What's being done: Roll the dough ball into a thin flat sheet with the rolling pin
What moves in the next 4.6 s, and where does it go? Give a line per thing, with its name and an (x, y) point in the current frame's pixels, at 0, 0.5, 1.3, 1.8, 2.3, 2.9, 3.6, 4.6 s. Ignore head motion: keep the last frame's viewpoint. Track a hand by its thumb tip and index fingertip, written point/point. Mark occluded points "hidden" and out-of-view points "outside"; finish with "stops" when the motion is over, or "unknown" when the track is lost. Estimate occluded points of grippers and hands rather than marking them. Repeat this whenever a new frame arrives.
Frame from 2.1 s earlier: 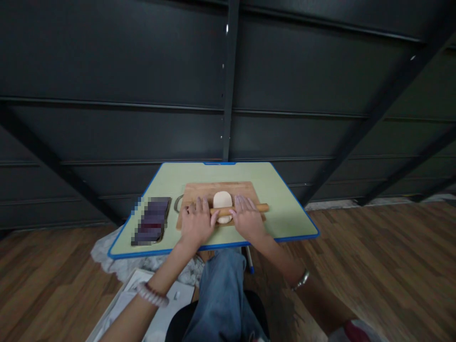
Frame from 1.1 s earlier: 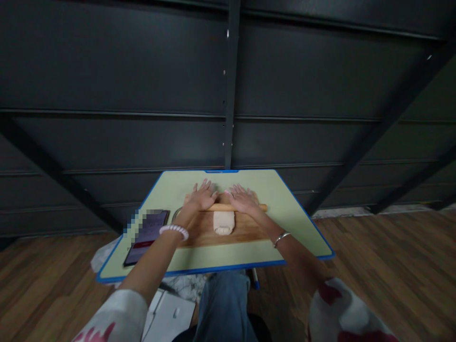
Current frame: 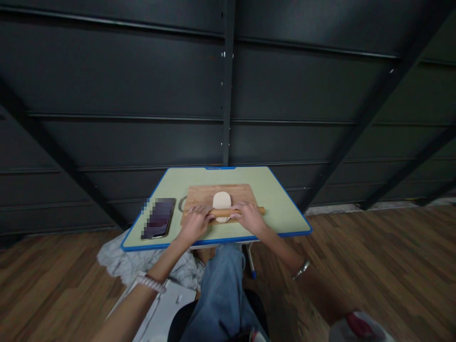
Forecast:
wooden rolling pin: (224, 212) (225, 216) (245, 196) (244, 198) (245, 198) (241, 188) (236, 193) (225, 203)
white dough: (222, 205) (222, 205) (221, 207) (223, 208) (213, 199) (221, 203) stops
left hand: (212, 215)/(213, 212) (212, 220)/(214, 213) (222, 200)/(218, 201) (226, 199)/(222, 198) (215, 204)/(217, 200) (226, 195)/(220, 185) (215, 202)/(220, 191) (215, 199)/(208, 198)
right hand: (232, 215)/(230, 210) (232, 221)/(231, 215) (244, 192)/(242, 196) (244, 193)/(241, 198) (243, 192)/(242, 198) (239, 189)/(240, 191) (241, 200)/(235, 191) (233, 194)/(233, 188)

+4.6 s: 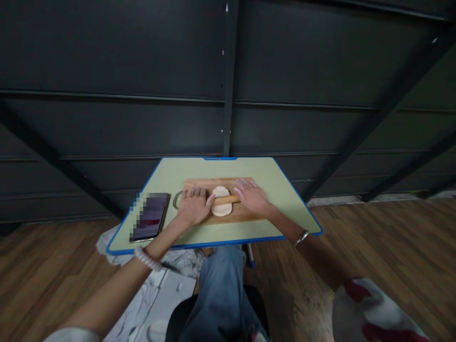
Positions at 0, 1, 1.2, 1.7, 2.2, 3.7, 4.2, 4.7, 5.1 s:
wooden rolling pin: (225, 199) (223, 193) (222, 197) (222, 211) (220, 195) (221, 189) (221, 198) (220, 211) (221, 205)
left hand: (214, 196)/(206, 194) (207, 183)/(205, 176) (208, 191)/(205, 181) (213, 218)/(202, 200) (213, 183)/(207, 182) (208, 175)/(201, 169) (206, 192)/(201, 182) (211, 221)/(199, 204) (207, 211)/(198, 199)
right hand: (235, 190)/(235, 182) (236, 179)/(235, 177) (239, 187)/(238, 180) (240, 212)/(240, 197) (233, 183)/(234, 182) (232, 174)/(235, 173) (238, 190)/(238, 184) (241, 205)/(237, 200) (212, 202)/(209, 190)

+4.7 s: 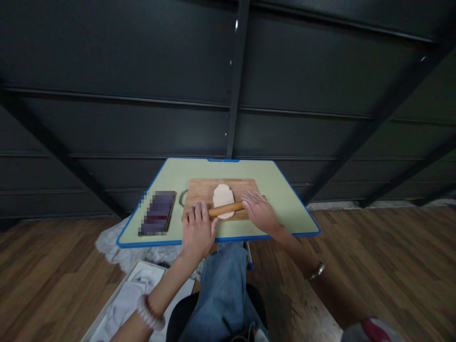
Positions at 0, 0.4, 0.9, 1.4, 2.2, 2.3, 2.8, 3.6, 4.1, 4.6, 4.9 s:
wooden rolling pin: (224, 209) (225, 204) (220, 195) (217, 194) (224, 205) (222, 204) (214, 194) (214, 196) (215, 209) (218, 199) (220, 193)
left hand: (216, 218)/(204, 202) (211, 209)/(203, 197) (207, 186)/(204, 184) (204, 188)/(203, 179) (209, 218)/(201, 201) (208, 217)/(201, 201) (204, 196)/(197, 186) (203, 202)/(201, 189) (205, 214)/(212, 202) (215, 195)/(214, 184) (215, 183)/(213, 175)
right hand: (244, 203)/(240, 199) (217, 200)/(213, 189) (209, 183)/(207, 183) (209, 181)/(211, 177) (212, 206)/(211, 194) (209, 203)/(209, 192) (200, 185)/(197, 180) (208, 189)/(211, 183) (234, 208)/(235, 196) (233, 190)/(234, 183) (232, 180)/(232, 176)

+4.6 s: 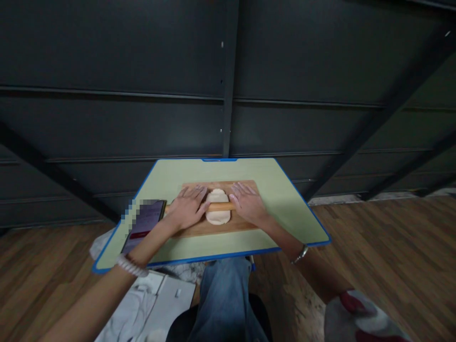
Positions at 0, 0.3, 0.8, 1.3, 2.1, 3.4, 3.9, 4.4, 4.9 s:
wooden rolling pin: (214, 206) (216, 198) (214, 194) (215, 206) (213, 208) (213, 187) (213, 196) (211, 210) (212, 213)
left hand: (209, 203)/(209, 189) (210, 189)/(208, 179) (207, 179)/(201, 173) (205, 199)/(203, 186) (210, 208)/(205, 197) (204, 171)/(199, 177) (207, 187)/(205, 177) (209, 216)/(204, 199) (210, 222)/(213, 203)
right hand: (231, 196)/(231, 187) (230, 183)/(229, 178) (229, 177)/(228, 176) (237, 198)/(235, 187) (229, 199)/(230, 187) (224, 161)/(227, 166) (225, 181)/(225, 179) (231, 213)/(230, 197) (232, 221)/(231, 204)

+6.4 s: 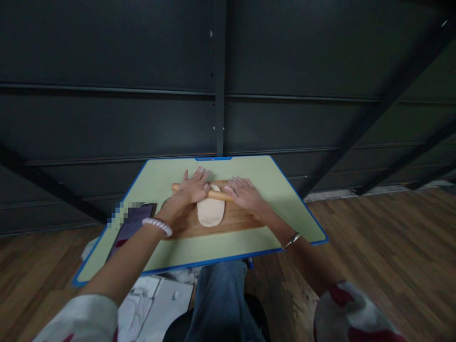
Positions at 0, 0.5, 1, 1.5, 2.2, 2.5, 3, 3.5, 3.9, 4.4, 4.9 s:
wooden rolling pin: (214, 195) (207, 209) (211, 217) (202, 209) (192, 211) (199, 214) (205, 222) (206, 203) (206, 196) (207, 191) (206, 197)
left hand: (207, 184)/(208, 173) (203, 216)/(200, 198) (200, 248)/(200, 226) (187, 232)/(185, 233) (179, 222)/(171, 227) (191, 235)/(181, 233) (199, 220)/(194, 214) (207, 192)/(205, 191) (209, 179)/(205, 185) (206, 167)/(201, 173) (216, 183)/(216, 177)
right hand: (226, 191)/(227, 184) (226, 209)/(225, 196) (209, 210)/(203, 202) (193, 199)/(186, 194) (177, 192)/(179, 187) (196, 202)/(196, 193) (215, 228)/(214, 209) (214, 195)/(213, 188) (213, 179)/(212, 181) (213, 169)/(215, 171) (214, 187)/(214, 182)

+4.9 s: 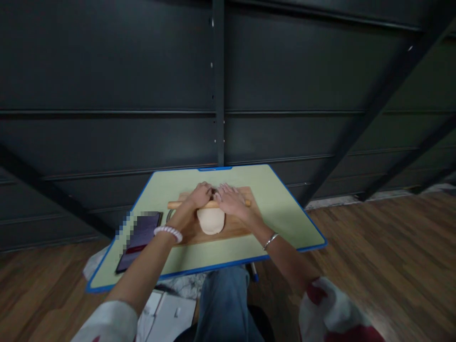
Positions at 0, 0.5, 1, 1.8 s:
left hand: (219, 191)/(219, 185) (211, 203)/(216, 202) (212, 203)/(215, 202) (215, 202)/(217, 200)
right hand: (217, 194)/(217, 190) (220, 214)/(221, 205) (214, 212)/(218, 200) (217, 215)/(219, 203)

